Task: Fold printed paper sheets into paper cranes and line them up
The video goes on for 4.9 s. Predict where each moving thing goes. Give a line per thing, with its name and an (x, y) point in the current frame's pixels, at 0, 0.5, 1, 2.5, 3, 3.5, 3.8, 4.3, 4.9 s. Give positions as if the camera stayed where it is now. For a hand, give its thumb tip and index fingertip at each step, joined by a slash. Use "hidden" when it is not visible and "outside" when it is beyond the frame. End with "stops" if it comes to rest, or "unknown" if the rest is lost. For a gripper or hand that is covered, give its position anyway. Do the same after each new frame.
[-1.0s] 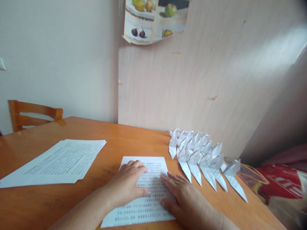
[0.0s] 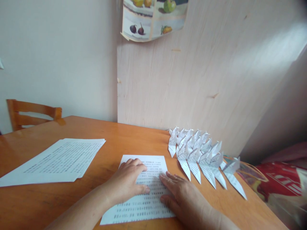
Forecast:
printed paper sheet: (141, 187) (140, 184) (137, 182) (138, 175) (138, 174) (138, 174) (138, 174) (141, 173) (142, 173)
left hand: (149, 192)/(150, 174) (147, 188)/(147, 171) (146, 184)/(147, 171) (145, 190)/(146, 173) (147, 194)/(148, 172) (146, 195)/(149, 172) (147, 197)/(149, 172) (147, 197)/(149, 173) (148, 211)/(150, 172)
right hand: (165, 199)/(160, 178) (166, 196)/(157, 179) (163, 206)/(156, 189) (167, 195)/(162, 192) (165, 194)/(162, 173) (162, 197)/(163, 171) (162, 200)/(161, 174) (165, 200)/(161, 174) (163, 199)/(157, 180)

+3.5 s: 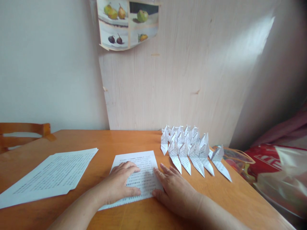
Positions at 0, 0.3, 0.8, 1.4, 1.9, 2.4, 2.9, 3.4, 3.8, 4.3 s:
printed paper sheet: (134, 177) (133, 177) (135, 176) (135, 176) (136, 174) (137, 176) (138, 175) (138, 174) (138, 171) (140, 170)
left hand: (140, 194)/(142, 173) (141, 196)/(142, 173) (141, 196)/(143, 173) (142, 209)/(144, 172) (143, 205)/(144, 170) (144, 198)/(144, 173) (142, 210)/(145, 174) (143, 203)/(145, 177) (141, 195)/(143, 173) (130, 182)/(135, 179)
right hand: (155, 194)/(156, 169) (155, 196)/(154, 172) (158, 196)/(154, 173) (156, 195)/(149, 179) (156, 188)/(152, 171) (157, 199)/(151, 175) (155, 194)/(150, 178) (153, 201)/(149, 178) (159, 184)/(154, 189) (159, 178)/(154, 176)

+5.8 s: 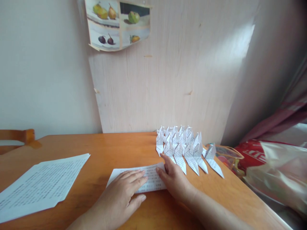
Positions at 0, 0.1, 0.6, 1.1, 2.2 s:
right hand: (159, 169)/(159, 156) (161, 168)/(160, 156) (155, 182)/(153, 184) (153, 188)/(153, 189) (156, 192)/(151, 188)

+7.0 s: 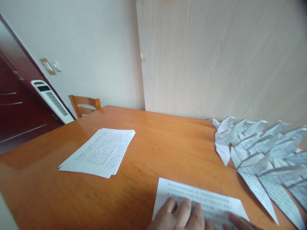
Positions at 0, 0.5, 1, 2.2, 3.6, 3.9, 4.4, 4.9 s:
printed paper sheet: hidden (200, 210) (198, 216) (195, 216) (197, 217) (200, 219) (205, 228) (205, 225)

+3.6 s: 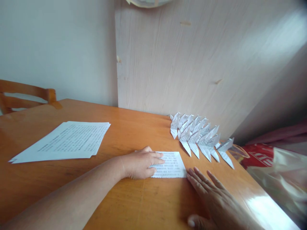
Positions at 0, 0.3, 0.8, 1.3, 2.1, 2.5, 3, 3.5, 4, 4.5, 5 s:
left hand: (154, 171)/(166, 165) (154, 171)/(167, 165) (156, 170)/(166, 164) (150, 165)/(164, 163) (151, 166)/(165, 164) (151, 167)/(164, 164) (151, 168)/(164, 163) (154, 171)/(165, 164) (153, 179)/(164, 163) stops
right hand: (194, 221)/(188, 175) (193, 197)/(189, 168) (168, 214)/(162, 178) (158, 207)/(161, 178) (144, 211)/(143, 184) (131, 218)/(134, 179) outside/(127, 182) (156, 191)/(151, 192) (159, 195)/(154, 181) (179, 194)/(176, 181) (195, 182)/(194, 184)

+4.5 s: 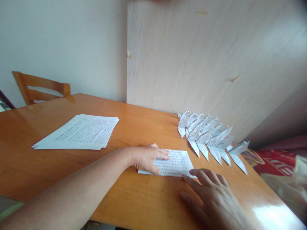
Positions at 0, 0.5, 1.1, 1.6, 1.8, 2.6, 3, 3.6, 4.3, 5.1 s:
left hand: (160, 176)/(171, 159) (159, 176)/(171, 160) (159, 174)/(171, 160) (155, 162)/(170, 159) (155, 161)/(170, 157) (157, 162)/(171, 156) (153, 168)/(170, 157) (155, 171)/(169, 156) (153, 169)/(168, 157) (160, 156)/(168, 153)
right hand: (185, 193)/(183, 180) (203, 183)/(202, 185) (180, 174)/(184, 181) (164, 172)/(165, 178) (158, 171)/(158, 176) (148, 175)/(149, 181) (155, 188)/(149, 178) (167, 187)/(162, 177) (196, 189)/(189, 180) (195, 165)/(191, 169)

